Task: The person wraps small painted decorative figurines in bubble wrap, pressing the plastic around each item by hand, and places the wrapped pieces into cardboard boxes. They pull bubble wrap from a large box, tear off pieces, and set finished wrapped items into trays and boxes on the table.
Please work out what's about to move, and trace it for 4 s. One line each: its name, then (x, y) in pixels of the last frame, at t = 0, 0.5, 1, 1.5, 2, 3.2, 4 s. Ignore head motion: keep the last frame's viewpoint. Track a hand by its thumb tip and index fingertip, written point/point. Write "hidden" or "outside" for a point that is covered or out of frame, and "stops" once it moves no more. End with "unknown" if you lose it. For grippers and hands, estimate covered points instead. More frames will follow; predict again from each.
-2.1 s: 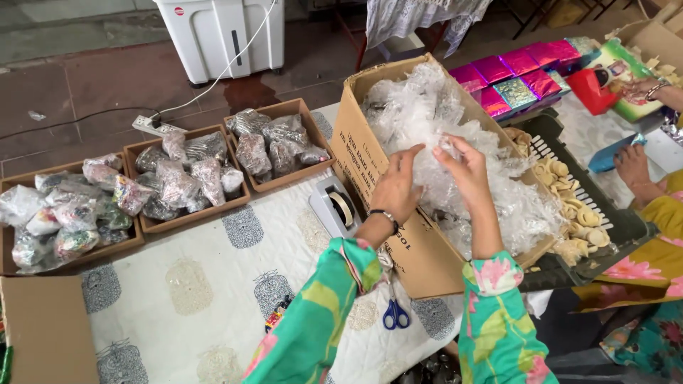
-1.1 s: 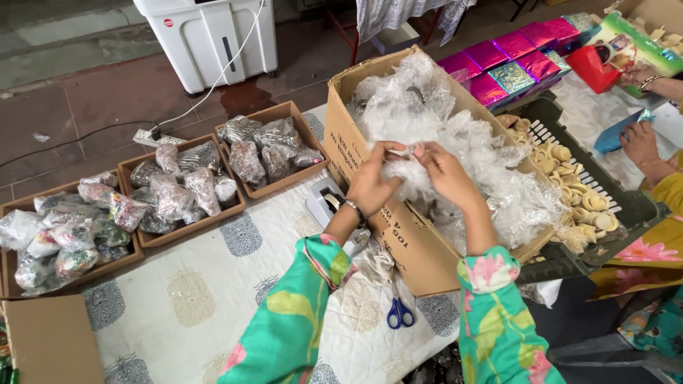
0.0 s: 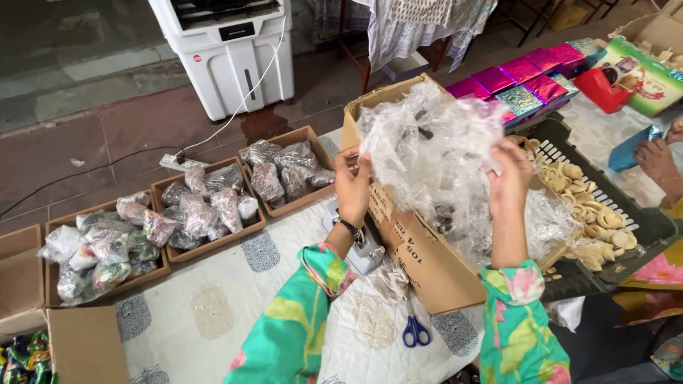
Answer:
crumpled bunch of bubble wrap: (429, 144) (448, 174) (482, 149) (438, 163) (551, 144) (454, 148) (477, 136)
left hand: (368, 156)/(361, 151) (433, 174)/(426, 156) (429, 188)/(432, 176) (419, 149)/(412, 137) (443, 207)/(438, 171) (439, 178)/(428, 157) (340, 270)/(334, 245)
right hand: (490, 154)/(495, 141) (466, 162)/(471, 147) (520, 139)/(536, 138) (447, 165)/(463, 139) (543, 147)/(524, 126) (453, 173)/(466, 144) (496, 151)/(514, 131)

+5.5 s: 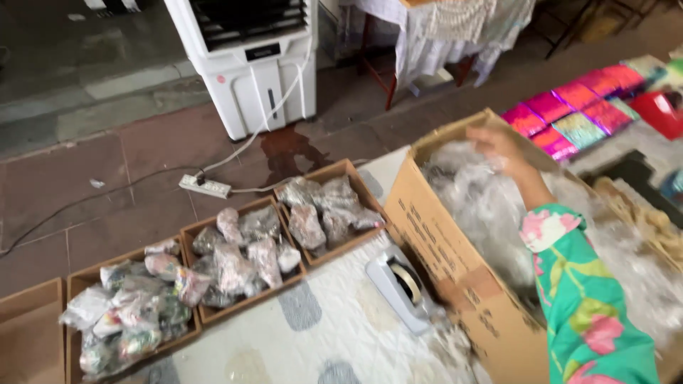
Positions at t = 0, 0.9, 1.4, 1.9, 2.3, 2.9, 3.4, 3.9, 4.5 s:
crumpled bunch of bubble wrap: (486, 187) (490, 204) (490, 204) (491, 207) (471, 248) (485, 226) (478, 235) (474, 205) (467, 226)
clear plastic wrap sheet: hidden hidden hidden hidden hidden (355, 235) (262, 302) outside outside
right hand: (479, 139)/(470, 122) (453, 253)/(444, 247) (471, 262)/(461, 235) (561, 217)/(540, 199) (526, 230)/(483, 217) (530, 214)/(532, 211) (500, 243)/(498, 230) (471, 230)/(471, 221) (474, 243)/(469, 231)

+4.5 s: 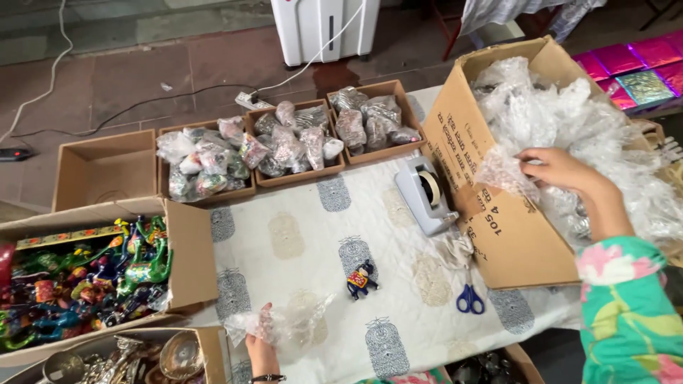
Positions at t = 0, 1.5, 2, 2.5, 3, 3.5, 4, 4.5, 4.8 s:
clear plastic wrap sheet: (283, 323) (334, 319) (331, 296) (320, 313) (328, 326) (323, 320) (318, 323) (328, 313) (338, 298)
left hand: (264, 314)/(267, 305) (306, 290)/(305, 285) (312, 285)/(311, 289) (324, 301)/(327, 301) (305, 290)/(312, 284) (312, 292)/(310, 272) (318, 288)/(315, 278) (322, 281)/(322, 279) (316, 293)/(314, 289)
right hand: (522, 168)/(518, 159) (360, 270)/(355, 268) (336, 312)/(345, 251) (328, 292)/(322, 258) (345, 285)/(346, 278) (334, 280)/(328, 256) (332, 286)/(335, 286) (337, 279)/(341, 283) (360, 262)/(358, 263)

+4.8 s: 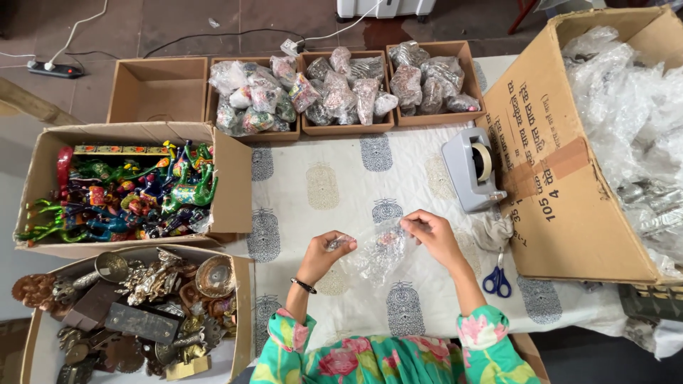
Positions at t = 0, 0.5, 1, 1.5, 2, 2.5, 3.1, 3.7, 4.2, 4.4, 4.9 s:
clear plastic wrap sheet: (376, 256) (366, 260) (387, 277) (388, 282) (335, 252) (330, 245) (342, 248) (354, 255) (346, 263) (354, 259) (357, 249)
left hand: (355, 247)/(353, 244) (336, 231)/(338, 229) (357, 244)/(354, 237) (334, 230)/(338, 232) (327, 226)/(329, 227) (352, 230)/(349, 220) (353, 237)/(345, 209) (341, 229)/(335, 231) (339, 219)/(339, 220) (337, 209)/(335, 215) (337, 194)/(327, 191)
right hand: (405, 224)/(402, 225) (400, 233)/(411, 191) (395, 223)/(393, 216) (412, 222)/(408, 217) (329, 283)/(352, 252) (365, 243)/(369, 238) (381, 246)/(380, 236) (388, 246)/(386, 243) (360, 279)/(358, 255) (389, 262)/(386, 247) (400, 258)/(393, 242)

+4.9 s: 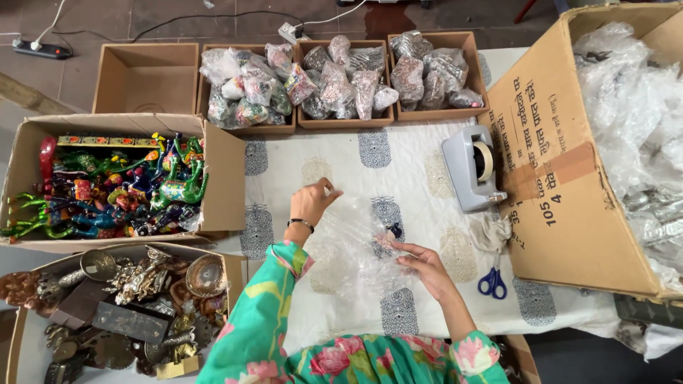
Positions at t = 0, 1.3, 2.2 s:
blue painted elephant figurine: (390, 235) (441, 222) (435, 236)
left hand: (339, 193)/(328, 190) (358, 286)/(334, 238) (373, 267)/(373, 234)
right hand: (401, 261)/(394, 244) (428, 233)/(452, 210) (377, 273)/(385, 238)

